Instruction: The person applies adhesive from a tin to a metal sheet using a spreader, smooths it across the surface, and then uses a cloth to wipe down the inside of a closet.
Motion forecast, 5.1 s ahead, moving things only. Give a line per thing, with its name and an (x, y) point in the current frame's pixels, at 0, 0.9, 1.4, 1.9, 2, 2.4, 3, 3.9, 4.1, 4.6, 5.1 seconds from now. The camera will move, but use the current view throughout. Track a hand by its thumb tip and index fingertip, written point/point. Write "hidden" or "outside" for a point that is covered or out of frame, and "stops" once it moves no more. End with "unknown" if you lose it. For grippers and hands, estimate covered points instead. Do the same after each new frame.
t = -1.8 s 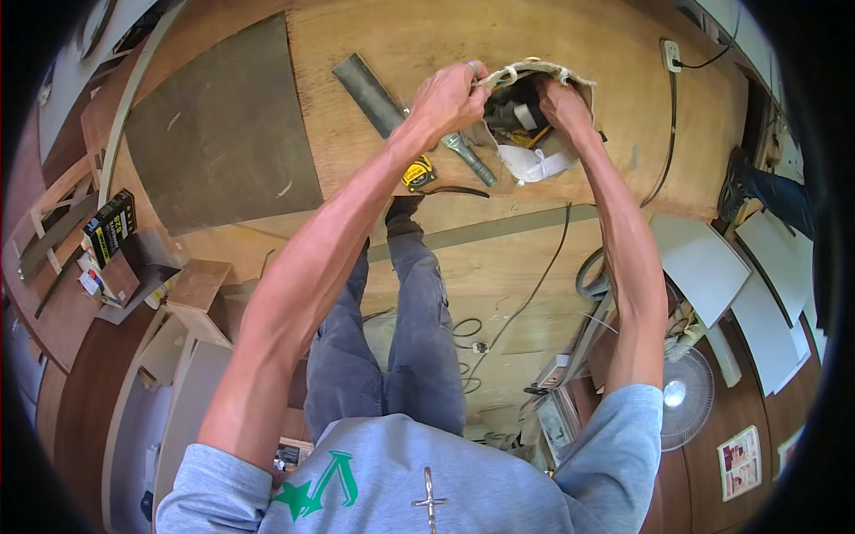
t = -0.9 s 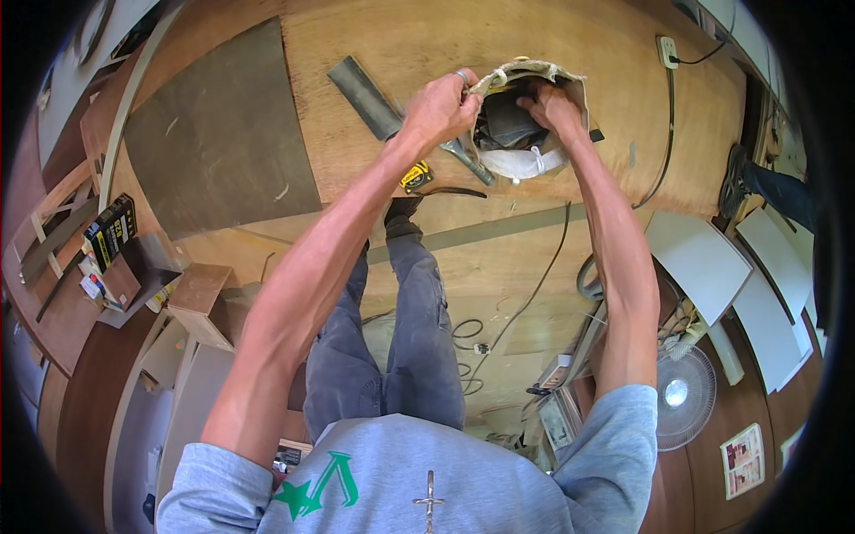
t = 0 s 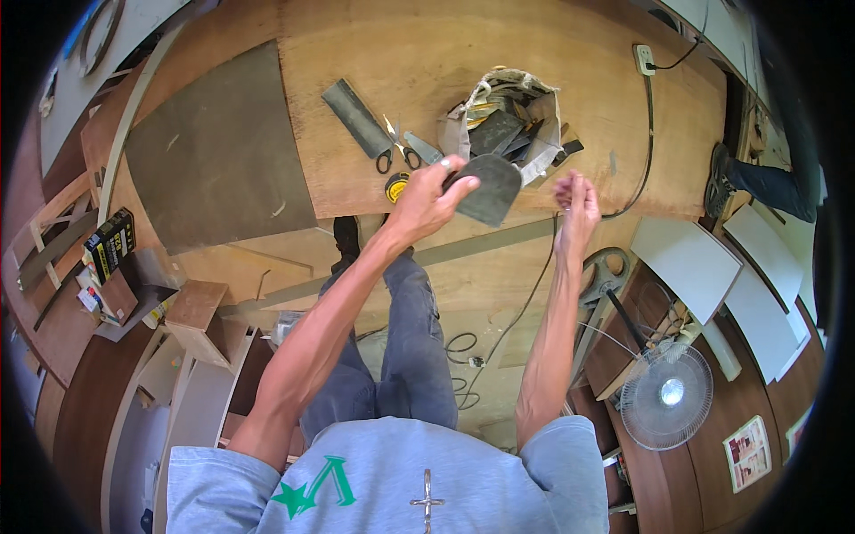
flat gray glue spreader: (486, 188) (351, 245) (332, 280) (256, 303) (221, 290) (208, 298) hidden hidden (180, 261) (184, 217) (202, 232)
wooden block with dark face: (561, 152) (505, 140) (505, 147) hidden hidden hidden hidden hidden hidden hidden hidden
left hand: (473, 182)/(465, 177) (363, 257)/(365, 255) (332, 291)/(337, 290) (244, 297)/(252, 296) (210, 288)/(218, 291) (197, 300)/(205, 304) (191, 283)/(198, 284) (188, 285)/(196, 287) (174, 264)/(182, 264) (192, 240)/(191, 235) (147, 251)/(141, 255)
right hand: (571, 176)/(566, 172) (532, 162)/(548, 130) (411, 208)/(411, 199) (270, 194)/(272, 166) (253, 132)/(265, 105) (169, 229)/(155, 218) (189, 104)/(188, 79) (158, 249)/(149, 233) (175, 267)/(171, 251) (178, 210)/(185, 202) (197, 225)/(204, 222)

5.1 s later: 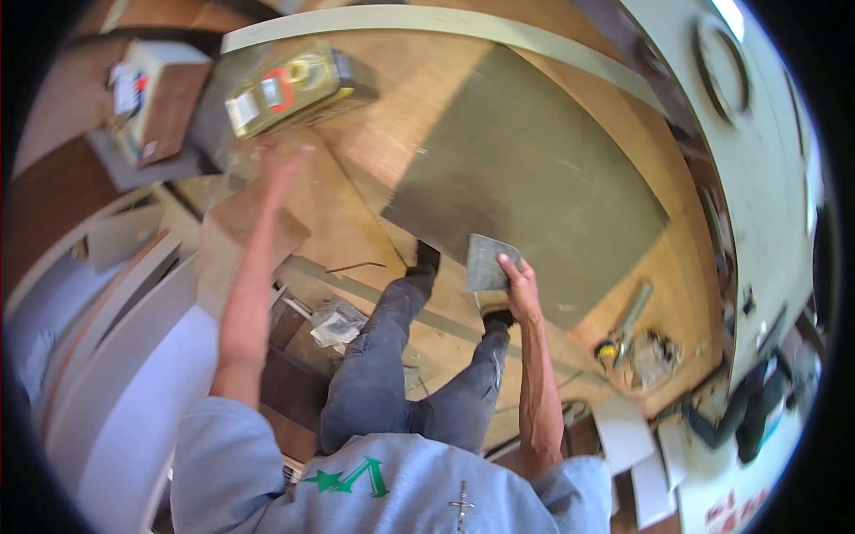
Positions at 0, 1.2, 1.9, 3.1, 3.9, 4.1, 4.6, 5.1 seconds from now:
flat gray glue spreader: (490, 263) (477, 334) (539, 377) (537, 376) (531, 370) (515, 362) (521, 373) (586, 351)
black and yellow adhesive tin: (299, 89) (427, 224) (552, 297) (544, 301) (440, 245) (444, 242) (511, 281) (497, 263)
left hand: (309, 150)/(279, 136) (392, 254)/(392, 180) (544, 325)/(571, 265) (557, 337)/(579, 271) (470, 282)/(476, 196) (471, 278)/(479, 188) (529, 317)/(552, 246) (490, 303)/(524, 240)
right hand: (502, 257)/(496, 252) (491, 332)/(486, 322) (549, 379)/(544, 370) (548, 375)/(543, 366) (543, 369)/(538, 360) (528, 361)/(523, 351) (533, 374)/(528, 365) (589, 358)/(589, 346)

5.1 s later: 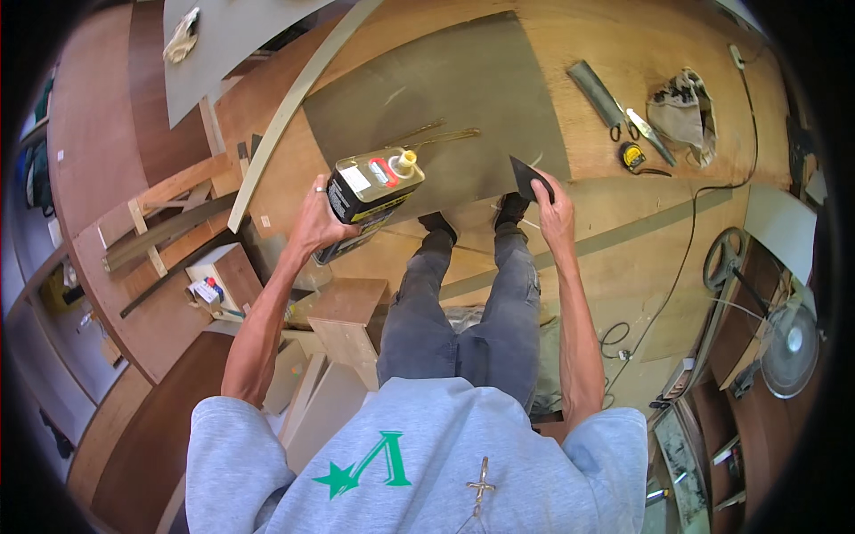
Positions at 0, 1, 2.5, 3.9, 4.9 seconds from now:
flat gray glue spreader: (529, 179) (474, 124) (386, 151) (336, 175) (312, 203)
black and yellow adhesive tin: (370, 200) (292, 200) (265, 208) stops
left hand: (356, 226)/(334, 183) (293, 230)/(266, 210) (361, 220)/(354, 218) (342, 223)/(350, 209) (307, 224)/(343, 210)
right hand: (536, 182)/(533, 172) (478, 133)/(480, 119) (388, 164)/(387, 146) (347, 182)/(335, 171) (316, 208)/(313, 197)

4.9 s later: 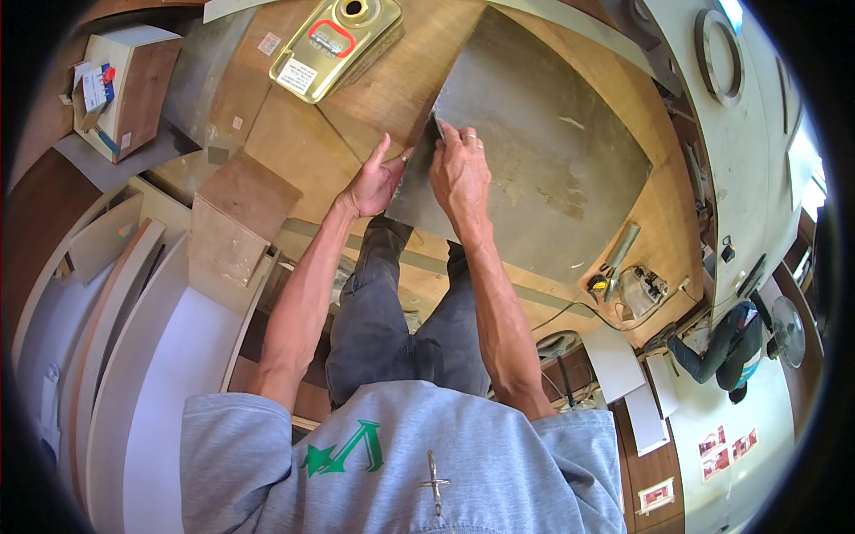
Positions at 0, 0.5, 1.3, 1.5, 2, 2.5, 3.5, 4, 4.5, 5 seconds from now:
flat gray glue spreader: (440, 129) (451, 197) (437, 188) (455, 221) (453, 172) (420, 211) (506, 194) (490, 281) (606, 175) (529, 227)
left hand: (390, 133)/(430, 152) (412, 177)/(432, 170) (429, 172)/(459, 167) (435, 174)/(469, 175) (447, 176)/(476, 172) (448, 200)/(469, 193) (481, 197)/(504, 190) (466, 191)/(491, 190) (475, 185)/(500, 183) (482, 193)/(508, 193)
right hand: (446, 145)/(445, 124) (474, 219)/(464, 189) (470, 205)/(440, 176) (479, 242)/(454, 214) (476, 196)/(460, 168) (444, 237)/(418, 209) (530, 217)/(509, 189) (527, 306)/(510, 286) (614, 187)/(609, 165) (557, 244)/(536, 226)

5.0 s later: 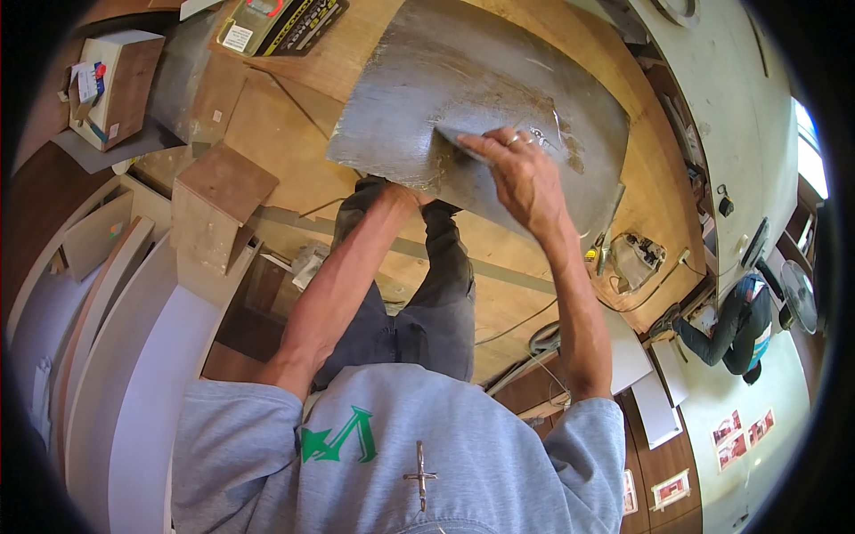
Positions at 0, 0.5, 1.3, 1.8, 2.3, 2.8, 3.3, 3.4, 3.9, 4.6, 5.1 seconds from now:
flat gray glue spreader: (462, 143) (519, 211) (524, 108) (475, 210) (542, 142) (540, 147) (516, 266) (558, 242) (601, 137) (539, 254) (593, 174)
left hand: (422, 130)/(450, 127) (427, 132)/(454, 131) (436, 148)/(467, 149) (441, 142)/(477, 141) (456, 163)/(477, 161) (466, 165)/(492, 167) (462, 165)/(493, 168) (469, 167)/(498, 169) (492, 183)/(514, 187) (494, 181)/(518, 185) (519, 215)/(521, 206)
right hand: (500, 160)/(469, 140) (543, 234)/(520, 205) (542, 115)/(531, 101) (507, 229)/(481, 212) (565, 161)/(548, 143) (561, 155)/(546, 142) (541, 268)/(520, 255) (577, 257)/(563, 238) (608, 144)/(602, 129) (563, 266)/(546, 255) (606, 184)/(599, 169)

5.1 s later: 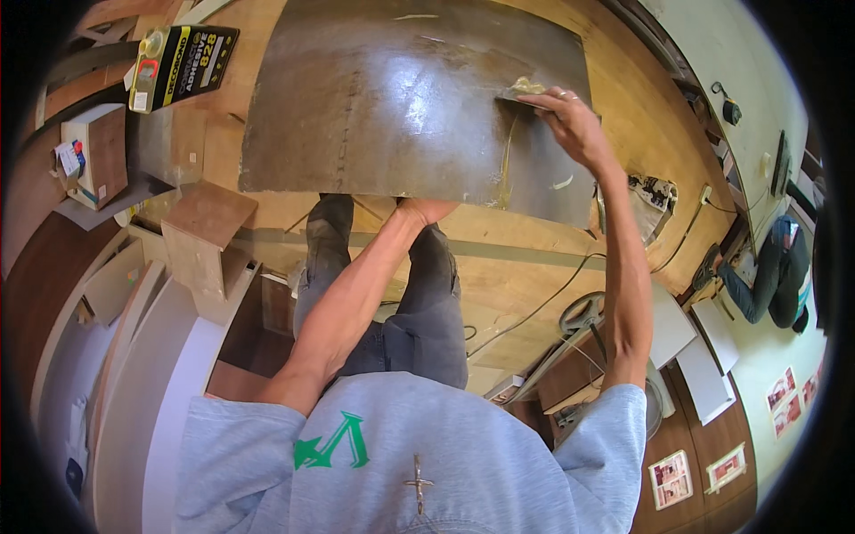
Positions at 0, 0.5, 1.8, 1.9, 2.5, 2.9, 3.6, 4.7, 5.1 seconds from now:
flat gray glue spreader: (522, 97) (520, 96) (559, 75) (556, 78) (533, 217) (614, 165) (569, 103) (585, 118) (582, 193)
large dark gray metal sheet: (421, 101) (421, 101) (421, 101) (421, 101) (421, 101) (421, 101) (431, 107) (438, 105) (435, 111)
left hand: (460, 175)/(465, 166) (444, 154)/(471, 153) (490, 159)/(514, 157) (487, 159)/(511, 157) (471, 170)/(500, 171) (481, 176)/(504, 177) (495, 179)/(542, 169) (508, 183)/(540, 176) (503, 184)/(534, 176)
right hand: (544, 104)/(526, 88) (542, 104)/(526, 91) (578, 81)/(564, 69) (573, 82)/(558, 71) (566, 228)/(539, 213) (628, 183)/(618, 157) (590, 105)/(572, 96) (600, 120)/(587, 109) (608, 195)/(590, 187)

